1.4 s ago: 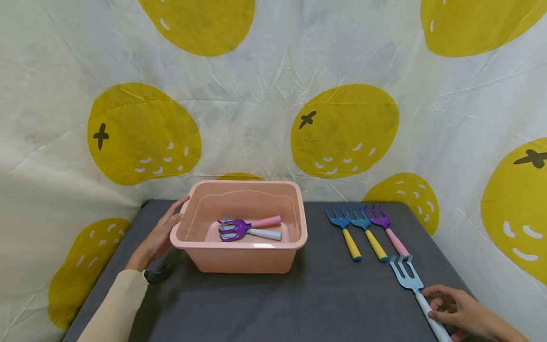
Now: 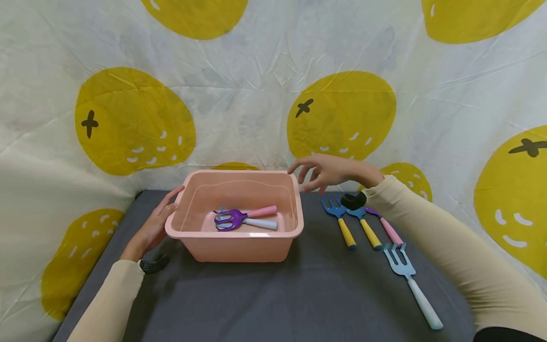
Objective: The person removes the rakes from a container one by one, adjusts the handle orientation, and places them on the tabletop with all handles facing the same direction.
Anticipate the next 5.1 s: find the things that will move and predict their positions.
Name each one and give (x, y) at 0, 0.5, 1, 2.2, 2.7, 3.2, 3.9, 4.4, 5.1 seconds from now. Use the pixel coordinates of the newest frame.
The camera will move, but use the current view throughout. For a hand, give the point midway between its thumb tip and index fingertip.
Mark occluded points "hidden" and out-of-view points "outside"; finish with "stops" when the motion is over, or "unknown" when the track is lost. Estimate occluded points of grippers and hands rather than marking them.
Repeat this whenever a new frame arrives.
purple rake with pink handle: (245, 216) (245, 216) (245, 216) hidden hidden hidden (283, 173) (326, 187) (376, 230)
right hand: (300, 183) (259, 192) (247, 205) unknown

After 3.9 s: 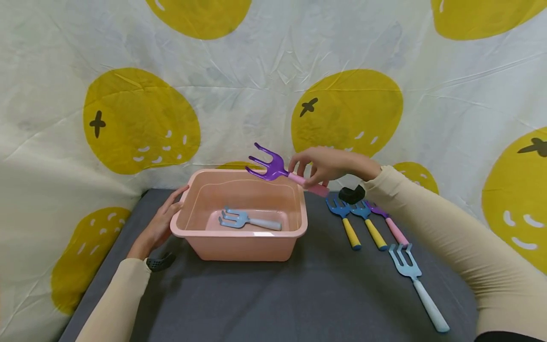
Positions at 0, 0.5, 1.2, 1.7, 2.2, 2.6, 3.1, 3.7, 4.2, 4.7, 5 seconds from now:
purple rake with pink handle: (286, 174) (329, 188) (380, 231) (398, 267) (399, 288) (398, 286) (393, 285) stops
right hand: (301, 182) (343, 198) (395, 243) (410, 281) (410, 302) (408, 301) (408, 300) (398, 256) (359, 207) (320, 187) (298, 181)

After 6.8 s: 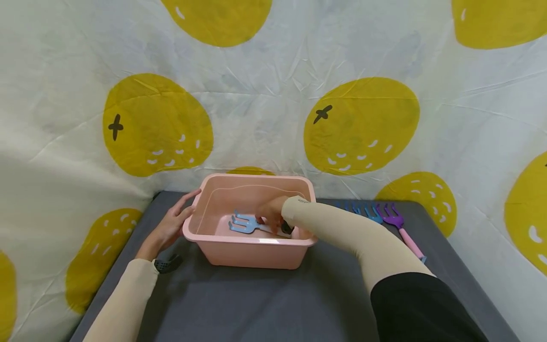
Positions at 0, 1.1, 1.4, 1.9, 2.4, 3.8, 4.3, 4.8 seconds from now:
light blue rake with pale handle: (259, 226) (257, 206) (265, 195) (288, 187) (326, 198) (380, 275) (386, 292) hidden
right hand: (271, 230) (261, 207) (277, 201) (302, 194) (339, 207) (392, 293) (397, 313) unknown

